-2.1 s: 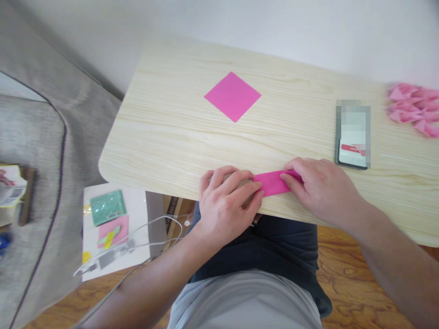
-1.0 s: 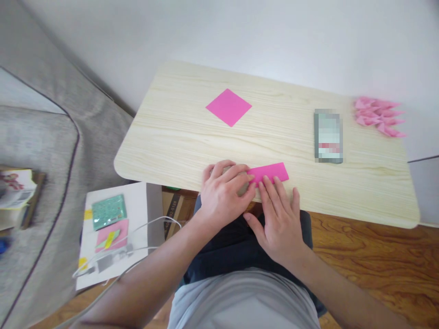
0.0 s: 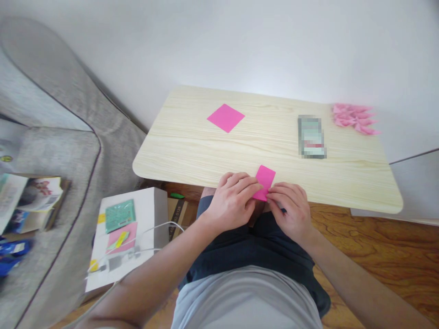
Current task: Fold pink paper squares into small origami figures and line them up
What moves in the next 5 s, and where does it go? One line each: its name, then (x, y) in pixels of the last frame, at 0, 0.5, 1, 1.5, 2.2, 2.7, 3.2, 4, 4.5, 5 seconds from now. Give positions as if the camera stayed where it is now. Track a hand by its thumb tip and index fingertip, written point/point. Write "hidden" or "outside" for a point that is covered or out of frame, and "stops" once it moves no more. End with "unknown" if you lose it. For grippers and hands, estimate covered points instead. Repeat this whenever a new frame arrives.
pink origami paper: (263, 183) (262, 180) (264, 176) (264, 174) (261, 175) (260, 173) (260, 173) (261, 173) (269, 166) (266, 176)
left hand: (253, 198)/(263, 191) (257, 191)/(261, 191) (257, 182)/(258, 182) (259, 175)/(256, 178) (255, 175)/(254, 173) (255, 175)/(253, 173) (255, 174)/(253, 173) (256, 174)/(256, 171) (259, 177)/(257, 165) (263, 168)/(263, 166)
right hand: (271, 201)/(267, 198) (272, 196)/(268, 193) (273, 184)/(271, 175) (271, 174)/(271, 162) (269, 172)/(263, 159) (268, 171)/(262, 158) (267, 170)/(262, 159) (270, 172)/(270, 164) (268, 174)/(275, 157) (271, 172)/(272, 169)

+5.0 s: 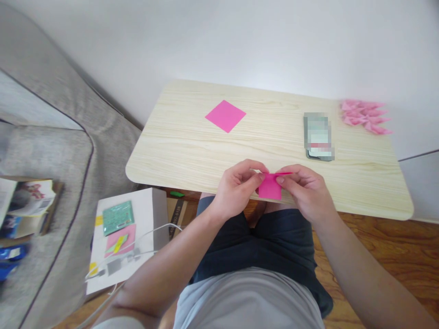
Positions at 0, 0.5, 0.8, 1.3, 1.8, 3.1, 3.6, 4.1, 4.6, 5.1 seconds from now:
pink origami paper: (270, 185) (272, 182) (272, 178) (273, 173) (272, 172) (272, 176) (272, 174) (279, 174) (281, 173) (285, 166)
left hand: (267, 176)/(267, 173) (261, 174)/(268, 174) (269, 177)/(268, 164) (271, 177)/(269, 178) (270, 174)/(268, 177) (272, 173)/(264, 182) (271, 168)/(261, 180) (276, 177)/(267, 190) (281, 178)/(271, 185) (283, 170)/(273, 174)
right hand: (277, 180)/(278, 176) (282, 178)/(278, 174) (279, 178)/(279, 172) (279, 177)/(277, 172) (277, 178)/(270, 177) (275, 175)/(271, 188) (276, 179)/(271, 193) (286, 174)/(277, 186) (293, 174)/(280, 183) (297, 170)/(284, 180)

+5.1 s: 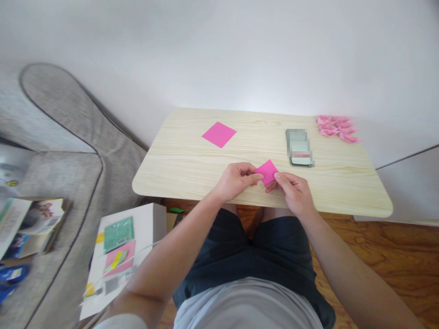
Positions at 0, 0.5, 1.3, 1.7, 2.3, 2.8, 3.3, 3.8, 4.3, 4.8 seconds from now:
pink origami paper: (267, 172) (268, 168) (267, 171) (266, 177) (266, 173) (263, 183) (256, 180) (255, 183) stops
left hand: (265, 175)/(259, 180) (265, 173)/(264, 167) (261, 167)/(261, 172) (260, 170)/(264, 164) (256, 171)/(258, 165) (259, 174)/(260, 165) (248, 178)/(251, 177) (248, 189)/(250, 186) (241, 192)/(248, 187) (256, 188)/(258, 175)
right hand: (276, 174)/(268, 185) (278, 167)/(270, 172) (274, 175)/(266, 170) (265, 183)/(263, 171) (269, 175)/(269, 166) (268, 179)/(265, 166) (260, 201)/(255, 188) (264, 200)/(259, 194) (271, 195)/(264, 192) (269, 194)/(263, 191)

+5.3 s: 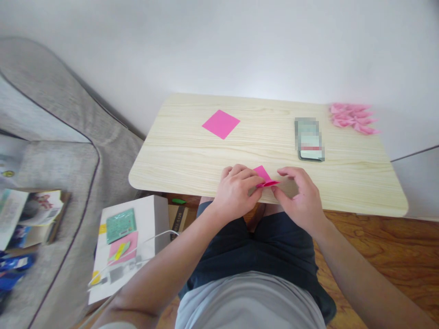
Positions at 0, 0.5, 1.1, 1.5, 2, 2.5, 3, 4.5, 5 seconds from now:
left hand: (260, 188)/(265, 183) (264, 189)/(267, 185) (263, 187)/(263, 174) (255, 182)/(255, 170) (255, 182)/(256, 181) (258, 187)/(261, 188) (261, 193)/(263, 193) (256, 183)/(250, 184) (256, 183)/(257, 181)
right hand: (277, 187)/(277, 174) (280, 184)/(274, 182) (281, 188)/(277, 185) (284, 186)/(277, 186) (290, 180)/(280, 178) (272, 186)/(266, 187) (282, 195)/(278, 192) (274, 183)/(277, 183) (281, 185)/(279, 177)

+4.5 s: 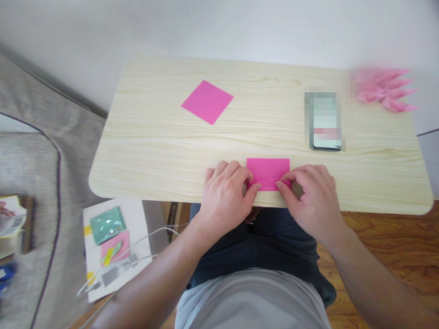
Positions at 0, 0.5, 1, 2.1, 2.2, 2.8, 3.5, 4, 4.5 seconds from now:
pink origami paper: (268, 175) (267, 175) (267, 176) (269, 191) stops
left hand: (257, 184)/(250, 185) (258, 185)/(258, 181) (260, 189)/(258, 181) (255, 208)/(259, 206) (255, 207)/(258, 205) (257, 198)/(254, 198) (255, 195)/(251, 197) (248, 193)/(252, 192) (244, 195)/(251, 194)
right hand: (280, 183)/(284, 183) (290, 186)/(287, 175) (272, 206)/(263, 189) (281, 212)/(276, 205) (281, 211)/(276, 205) (281, 201)/(284, 199) (280, 197)/(286, 197) (289, 201)/(287, 196) (265, 219)/(266, 197)

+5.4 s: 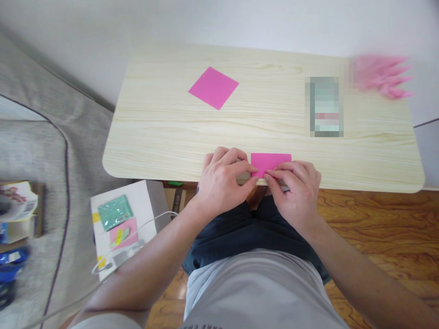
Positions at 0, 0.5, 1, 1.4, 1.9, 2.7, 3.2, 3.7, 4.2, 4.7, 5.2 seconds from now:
pink origami paper: (271, 164) (270, 164) (271, 166) (273, 165) (276, 171) (270, 158) (270, 153) (268, 151) stops
left hand: (258, 175)/(255, 173) (256, 173)/(254, 174) (257, 174)/(256, 175) (255, 174)/(256, 174) (258, 183)/(262, 181) (258, 173)/(262, 168) (256, 169)/(258, 169) (256, 167)/(256, 169) (256, 165)/(256, 166) (256, 163)/(255, 164) (255, 162)/(253, 164)
right hand: (268, 177)/(269, 176) (268, 177)/(269, 176) (282, 172)/(285, 174) (295, 173)/(295, 171) (278, 185)/(277, 184) (280, 169)/(277, 167) (278, 175)/(276, 173) (284, 170)/(282, 170) (279, 169)/(280, 167) (279, 166)/(282, 166) (280, 164)/(284, 165)

